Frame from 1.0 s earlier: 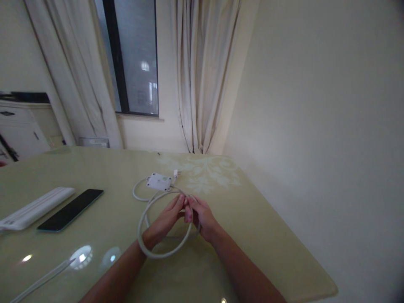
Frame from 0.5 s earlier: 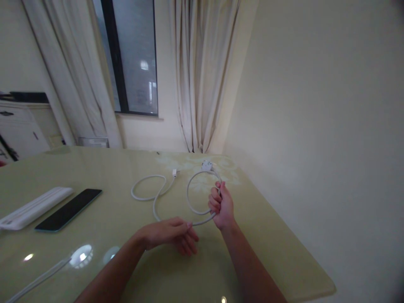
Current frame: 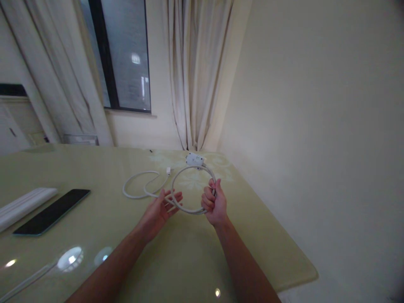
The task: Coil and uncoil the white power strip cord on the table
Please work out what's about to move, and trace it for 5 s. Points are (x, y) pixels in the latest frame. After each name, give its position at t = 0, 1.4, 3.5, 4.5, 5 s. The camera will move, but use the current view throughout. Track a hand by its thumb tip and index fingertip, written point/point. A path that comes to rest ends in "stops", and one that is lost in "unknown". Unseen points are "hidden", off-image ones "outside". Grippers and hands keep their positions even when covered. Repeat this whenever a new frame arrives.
white power strip with cord: (195, 160) (168, 182) (167, 109) (178, 162) (163, 184)
left hand: (166, 191)/(173, 192) (142, 179)/(148, 180) (172, 225)/(193, 231) (160, 183)/(163, 177) (157, 186)/(158, 179)
right hand: (217, 178)/(212, 190) (193, 189)/(199, 201) (181, 87)/(186, 94) (184, 145)/(188, 151) (166, 168)/(169, 164)

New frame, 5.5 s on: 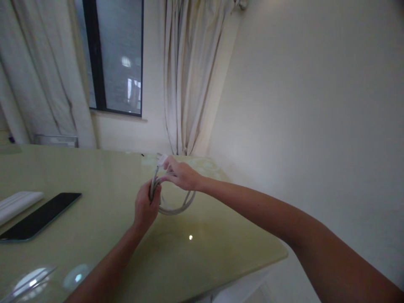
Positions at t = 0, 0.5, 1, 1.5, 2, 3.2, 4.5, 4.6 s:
white power strip with cord: (158, 189) (158, 191) (159, 200) (160, 199) (160, 204) (164, 204) hidden hidden
left hand: (161, 187)/(158, 180) (160, 187)/(161, 182) (156, 187)/(159, 185) (162, 190)/(158, 187) (150, 182)/(149, 184) (175, 191)/(173, 191) (172, 194)/(172, 195) (172, 195)/(172, 195)
right hand: (160, 180)/(162, 170) (166, 177)/(171, 184) (168, 178)/(166, 187) (169, 182)/(165, 181) (171, 178)/(177, 181) (176, 178)/(176, 176) unknown

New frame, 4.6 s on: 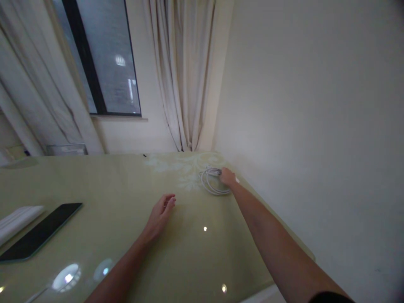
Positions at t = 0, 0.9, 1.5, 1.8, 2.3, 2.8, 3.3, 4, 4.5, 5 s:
white power strip with cord: hidden (214, 174) (214, 174) (214, 174) (190, 182) (177, 189) (180, 191) (192, 191) (159, 186) (139, 178)
left hand: (174, 197)/(176, 197) (174, 207)/(164, 220) (169, 203)/(160, 216) (172, 202)/(170, 202) (158, 191)/(169, 195) (156, 186)/(164, 195) (158, 189)/(165, 197) unknown

